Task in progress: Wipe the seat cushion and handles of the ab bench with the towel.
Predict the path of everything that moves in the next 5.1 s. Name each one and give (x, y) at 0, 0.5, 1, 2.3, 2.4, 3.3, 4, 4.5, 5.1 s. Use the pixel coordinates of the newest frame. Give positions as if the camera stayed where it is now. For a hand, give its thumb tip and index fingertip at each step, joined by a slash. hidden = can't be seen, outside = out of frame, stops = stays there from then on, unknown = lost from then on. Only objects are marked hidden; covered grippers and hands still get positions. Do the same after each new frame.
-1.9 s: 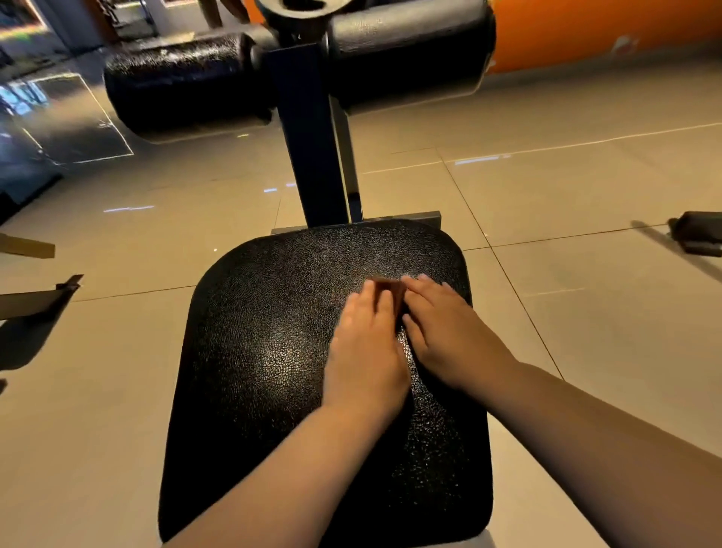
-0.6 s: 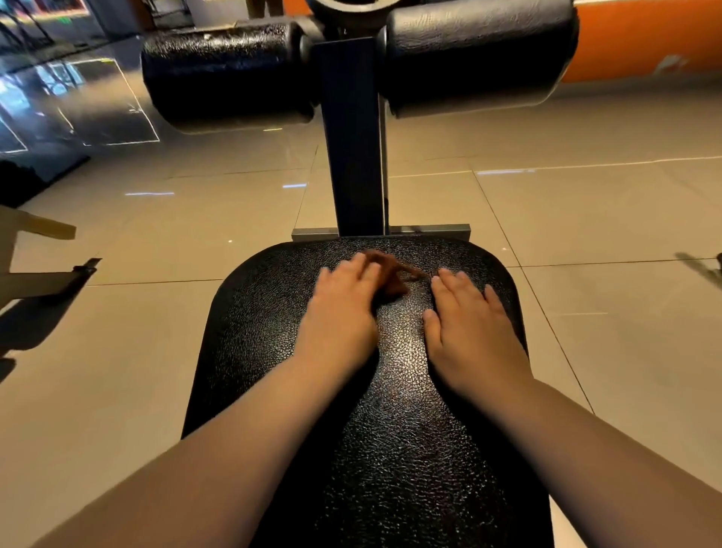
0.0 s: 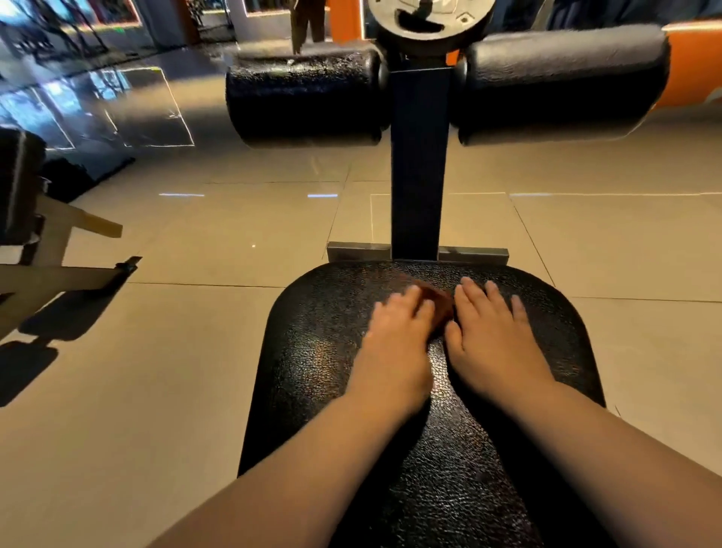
small brown towel: (426, 302) (388, 285) (293, 273) (431, 286) (453, 277) (516, 318) (503, 397) (417, 454) (286, 532)
left hand: (412, 340)/(424, 287) (360, 310)/(377, 264) (299, 302)/(281, 269) (390, 306)/(402, 262) (393, 306)/(402, 266) (403, 330)/(414, 295) (390, 398)/(397, 353) (351, 448)/(363, 405) (272, 430)/(312, 383)
right hand: (448, 314)/(459, 277) (439, 307)/(448, 271) (428, 292)/(435, 259) (426, 287)/(429, 254) (457, 284)/(451, 259) (531, 339)/(514, 293) (522, 436)/(496, 366) (439, 498)/(415, 426) outside/(290, 505)

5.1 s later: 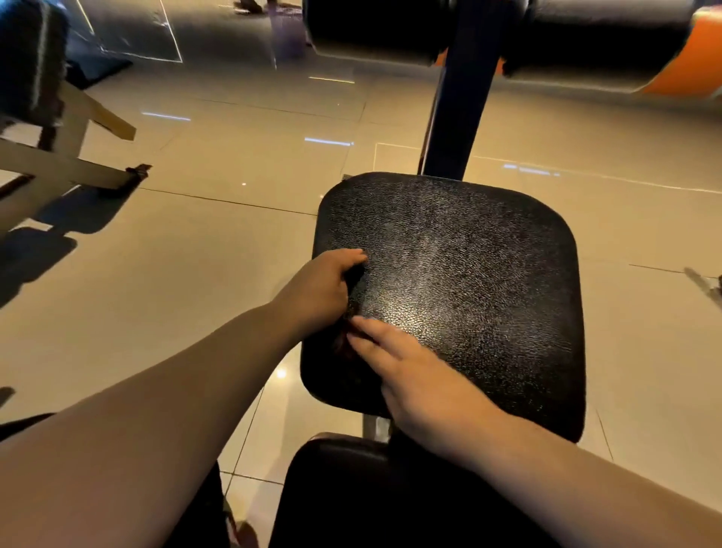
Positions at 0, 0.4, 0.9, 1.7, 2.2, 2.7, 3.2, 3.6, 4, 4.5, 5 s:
small brown towel: (351, 337) (354, 314) (382, 238) (353, 175) (511, 190) (414, 248) (415, 271) (480, 238) (471, 201) (415, 184) (398, 190)
left hand: (332, 281)/(363, 255) (333, 274)/(353, 247) (334, 257)/(331, 225) (346, 233)/(337, 198) (386, 231)/(383, 200) (392, 245)/(389, 213) (403, 267)/(398, 234) (408, 269)/(410, 225) (395, 243)/(394, 202) (381, 205)/(374, 173) (388, 194)/(372, 164)
right hand: (388, 370)/(354, 321) (384, 341)/(355, 308) (394, 245)/(388, 210) (364, 184)/(359, 160) (517, 207)/(514, 185) (431, 285)/(407, 245) (432, 304)/(413, 269) (477, 256)/(493, 221) (471, 217)/(484, 185) (431, 197)/(424, 165) (420, 215)/(404, 174)

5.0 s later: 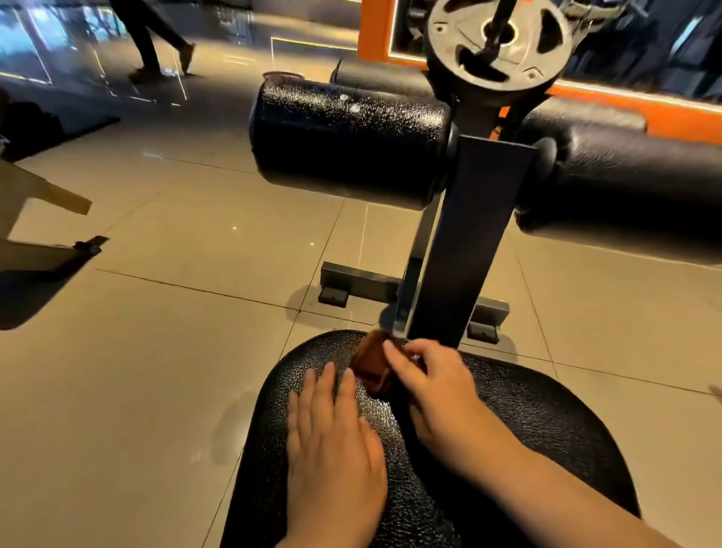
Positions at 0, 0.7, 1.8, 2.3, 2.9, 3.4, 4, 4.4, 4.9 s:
small brown towel: (376, 363) (404, 431) (311, 70) (360, 55) (400, 58) (404, 59) (380, 84) (422, 104) (389, 107)
left hand: (357, 401)/(336, 347) (388, 402)/(397, 387) (290, 62)/(285, 63) (357, 85)/(360, 69) (415, 111)/(429, 67) (423, 124)/(417, 46) (323, 111)/(336, 77) (321, 128)/(334, 87) (328, 97)/(342, 78)
right hand: (405, 401)/(385, 341) (416, 395)/(409, 397) (375, 139)/(396, 76) (402, 108)/(419, 58) (420, 81)/(414, 51) (435, 37)/(393, 56) (398, 80)/(397, 56) (441, 93)/(426, 74) (406, 97)/(383, 72)

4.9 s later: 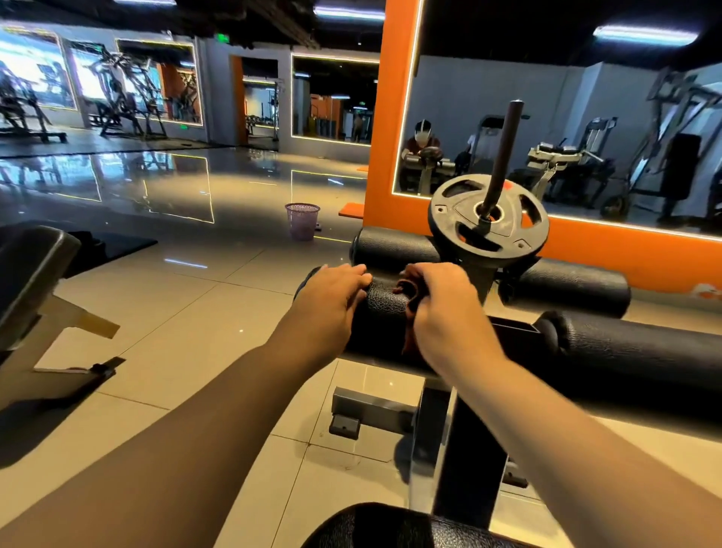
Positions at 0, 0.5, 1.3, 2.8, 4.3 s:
small brown towel: (411, 299) (391, 309) (346, 269) (401, 274) (357, 268)
left hand: (360, 291)/(371, 272) (362, 278)/(371, 282) (342, 277)/(346, 259) (402, 324)/(414, 290) (359, 302)/(360, 273)
right hand: (425, 294)/(405, 273) (393, 313)/(375, 268) (426, 281)/(417, 257) (422, 283)/(417, 292) (412, 321)/(423, 290)

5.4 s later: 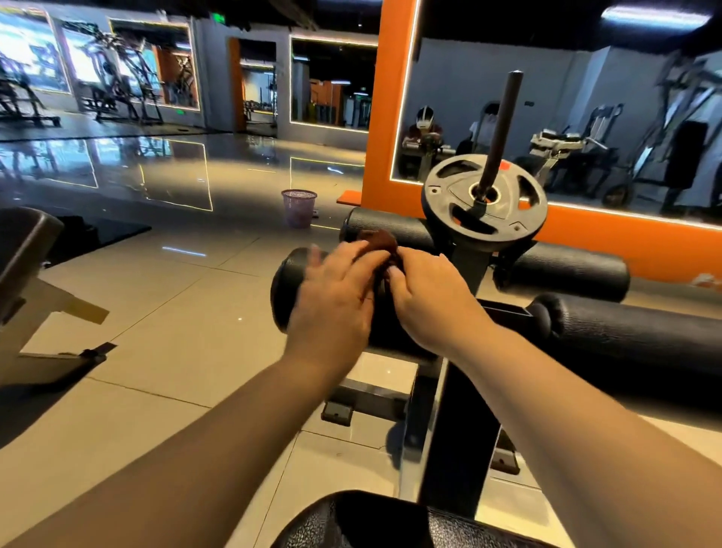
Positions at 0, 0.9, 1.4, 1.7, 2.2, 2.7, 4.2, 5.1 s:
small brown towel: (377, 249) (366, 404) (453, 545) (411, 508) outside outside outside outside
left hand: (365, 285)/(377, 251) (354, 464)/(378, 409) outside outside/(417, 498) outside outside outside outside/(408, 538)
right hand: (390, 263)/(389, 270) (462, 345)/(432, 309) outside outside outside outside outside outside

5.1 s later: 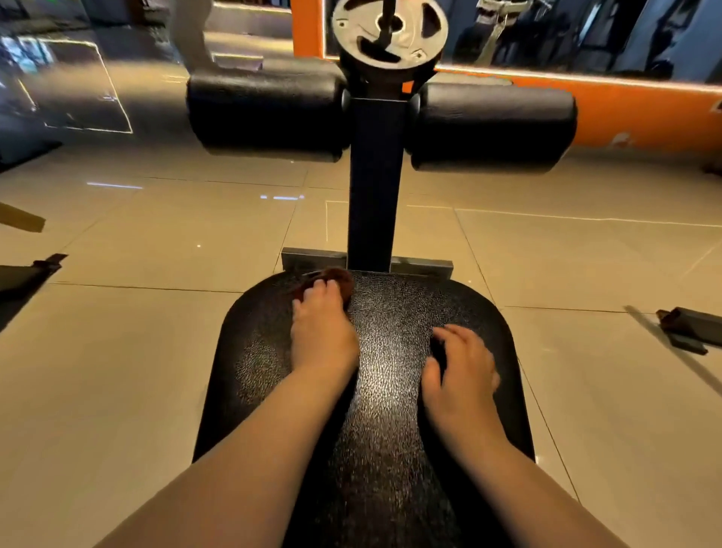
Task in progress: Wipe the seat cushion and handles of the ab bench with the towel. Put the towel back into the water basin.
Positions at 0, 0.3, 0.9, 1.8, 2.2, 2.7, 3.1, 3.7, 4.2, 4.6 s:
small brown towel: (325, 287) (417, 316) outside hidden hidden hidden hidden hidden hidden hidden
left hand: (338, 315)/(329, 277) (415, 338)/(423, 301) outside unknown
right hand: (431, 357)/(432, 330) (437, 328)/(427, 330) outside unknown

